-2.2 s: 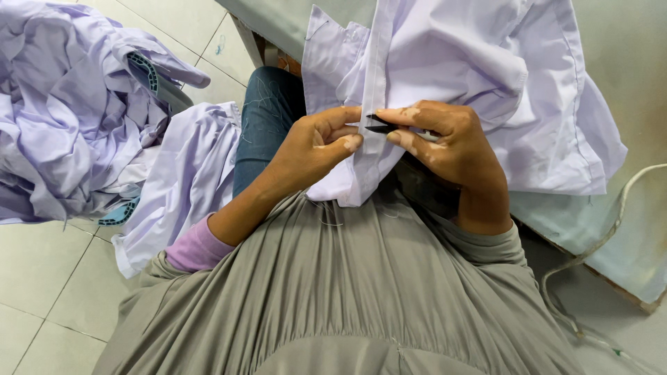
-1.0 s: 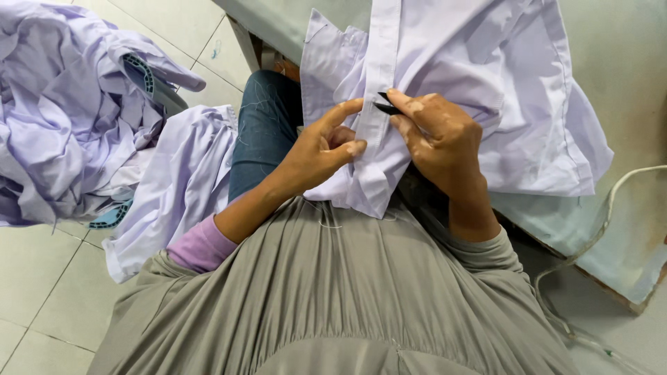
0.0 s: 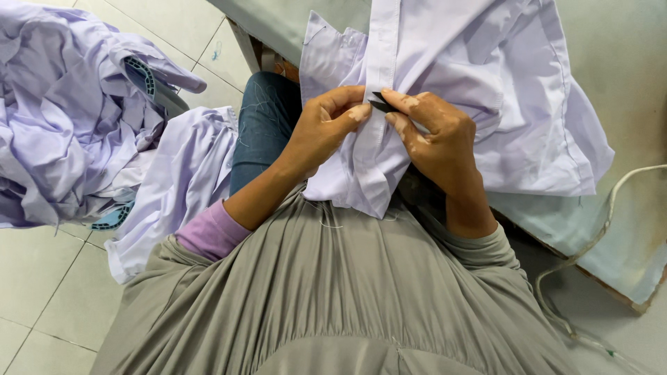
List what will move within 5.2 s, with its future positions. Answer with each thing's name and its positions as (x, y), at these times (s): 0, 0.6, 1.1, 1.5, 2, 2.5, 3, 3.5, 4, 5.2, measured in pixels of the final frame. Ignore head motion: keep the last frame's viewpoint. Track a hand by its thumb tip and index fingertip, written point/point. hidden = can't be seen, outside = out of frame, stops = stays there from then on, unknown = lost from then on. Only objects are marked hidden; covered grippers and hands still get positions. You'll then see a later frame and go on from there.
lavender shirt: (448, 83) (451, 83) (452, 81) (469, 49) (456, 83) (455, 86) (454, 83) (454, 85) (454, 91) (480, 84)
black thread snips: (390, 106) (401, 112) (391, 111) (437, 72) (405, 113) (395, 114) (407, 109) (408, 115) hidden (424, 8)
left hand: (376, 107)/(382, 87) (378, 118)/(385, 98) (376, 119)/(383, 98) (384, 58)/(398, 51) (376, 126)/(380, 103) (379, 131)/(381, 105) (372, 133)/(370, 95) (372, 138)/(369, 97) (366, 132)/(372, 107) (377, 77)/(377, 54)
right hand: (389, 112)/(384, 91) (399, 118)/(391, 97) (392, 117)/(384, 99) (424, 80)/(426, 51) (401, 121)/(397, 99) (395, 119)/(389, 101) (398, 115)/(392, 92) (393, 120)/(389, 98) (378, 142)/(383, 123) (408, 7)/(402, 12)

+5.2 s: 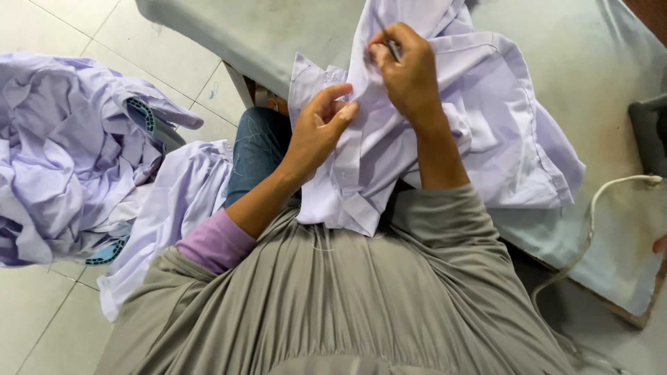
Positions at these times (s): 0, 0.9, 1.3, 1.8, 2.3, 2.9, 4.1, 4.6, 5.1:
lavender shirt: (448, 109) (461, 102) (466, 97) (469, 92) (448, 80) (447, 81) (438, 100) stops
black thread snips: (393, 48) (411, 63) (438, 54) (424, 78) (412, 100) (411, 100) (540, 181) (411, 120) (405, 122)
left hand: (356, 107)/(355, 87) (381, 103)/(380, 65) (384, 97)/(394, 79) (383, 98)/(392, 87) (386, 101)/(396, 89) (390, 105)/(399, 93) (388, 107)/(392, 99) (383, 111)/(384, 101) (383, 113)/(383, 105)
right hand: (380, 48)/(374, 52) (384, 73)/(382, 73) (416, 66)/(411, 69) (398, 120)/(396, 115) (405, 111)/(413, 100) (402, 107)/(406, 100) (538, 208)/(493, 194) (398, 126)/(404, 112) (399, 122)/(398, 118)

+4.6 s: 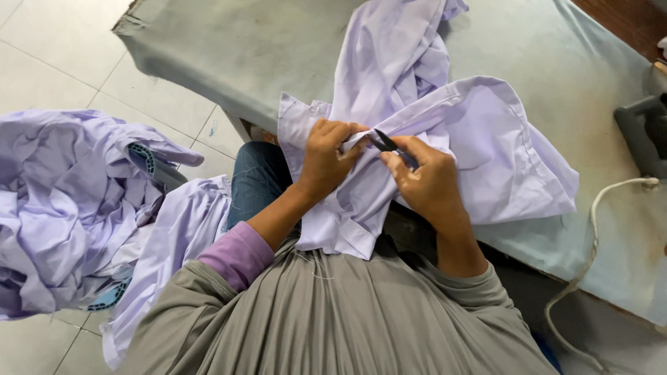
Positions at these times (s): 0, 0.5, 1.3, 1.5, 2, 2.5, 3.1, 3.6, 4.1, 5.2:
lavender shirt: (422, 125) (423, 127) (421, 123) (420, 125) (422, 128) (419, 119) (421, 124) (450, 50) (431, 62) (408, 80)
black thread snips: (394, 148) (389, 149) (394, 143) (392, 152) (399, 163) (412, 152) hidden hidden (635, 112) (342, 140)
left hand: (368, 141)/(367, 132) (368, 142)/(366, 135) (374, 143)/(372, 134) (371, 150)/(372, 137) (376, 150)/(377, 144) (382, 165)/(367, 119) (325, 182)/(320, 166) (346, 64)/(327, 71) (337, 99)/(334, 87) (320, 126)/(311, 116)
right hand: (382, 154)/(386, 140) (383, 150)/(382, 146) (389, 143)/(386, 136) (386, 157)/(387, 145) (394, 166)/(395, 156) (418, 148)/(413, 135) (456, 106)/(453, 77) (501, 38)/(504, 45) (635, 101)/(618, 100) (324, 144)/(329, 143)

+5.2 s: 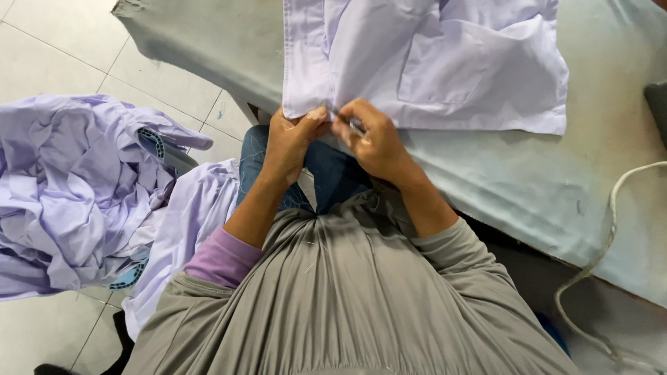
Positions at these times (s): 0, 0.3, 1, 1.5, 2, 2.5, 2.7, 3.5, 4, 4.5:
lavender shirt: (422, 57) (419, 60) (420, 65) (414, 68) (408, 66) (405, 67) stops
black thread snips: (351, 124) (350, 125) (357, 150) (344, 144) (354, 178) (361, 187) (360, 155) (359, 206) (348, 143) (370, 144)
left hand: (329, 109)/(319, 98) (336, 115)/(333, 110) (327, 123)/(334, 122) (316, 129)/(333, 134) (292, 119)/(315, 117) (301, 129)/(314, 129) (307, 124)/(323, 127) (322, 127)/(331, 127) (325, 128)/(323, 125) (322, 126)/(319, 120)
right hand: (333, 128)/(338, 127) (342, 132)/(348, 120) (337, 155)/(355, 132) (326, 150)/(334, 128) (328, 176)/(334, 181) (334, 182)/(334, 185) (335, 155)/(342, 148) (338, 208)/(344, 210) (333, 146)/(337, 144) (357, 148)/(368, 140)

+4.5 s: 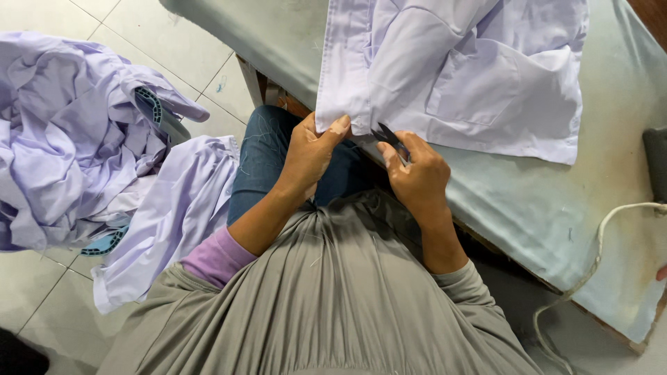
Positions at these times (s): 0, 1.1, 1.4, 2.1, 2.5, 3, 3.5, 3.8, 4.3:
black thread snips: (394, 143) (391, 140) (409, 130) (394, 141) (395, 142) (397, 150) (385, 133) (373, 125) (369, 127)
left hand: (352, 115)/(348, 109) (341, 104)/(336, 97) (356, 105)/(348, 101) (355, 110)/(366, 114) (355, 112)/(368, 115) (355, 124)/(356, 128) (344, 131)/(343, 125) (345, 131)/(345, 123) (345, 127)/(345, 119)
right hand: (380, 144)/(392, 138) (371, 139)/(385, 123) (397, 130)/(397, 124) (383, 138)/(391, 135) (387, 139)/(389, 138) (385, 146)/(389, 143) (373, 135)/(380, 123) (367, 133)/(369, 111) (363, 135)/(360, 112)

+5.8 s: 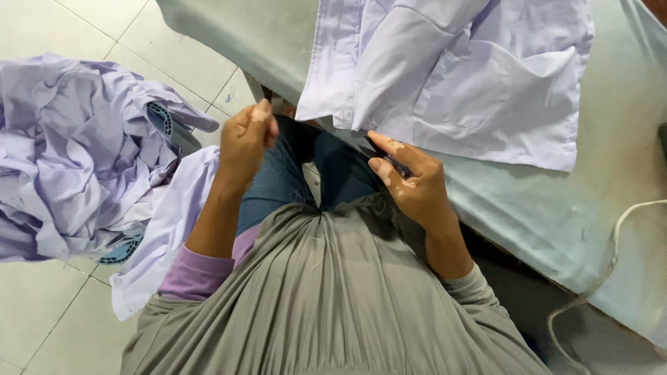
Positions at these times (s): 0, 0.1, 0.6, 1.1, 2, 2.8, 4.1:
lavender shirt: (448, 75) (448, 75) (445, 74) (453, 67) (457, 66) (443, 62) (441, 98)
black thread snips: (384, 155) (384, 155) (410, 157) (468, 144) (489, 150) (486, 149) (592, 205)
left hand: (263, 102)/(278, 130) (236, 99)/(251, 113) (296, 93)/(301, 93) (347, 144)/(338, 152) (316, 126)/(305, 146) (310, 67)/(302, 73) (303, 95)/(296, 109)
right hand: (368, 157)/(368, 132) (369, 156)/(369, 131) (395, 158)/(400, 135) (449, 145)/(468, 124) (476, 142)/(487, 135) (474, 142)/(485, 136) (581, 210)/(584, 208)

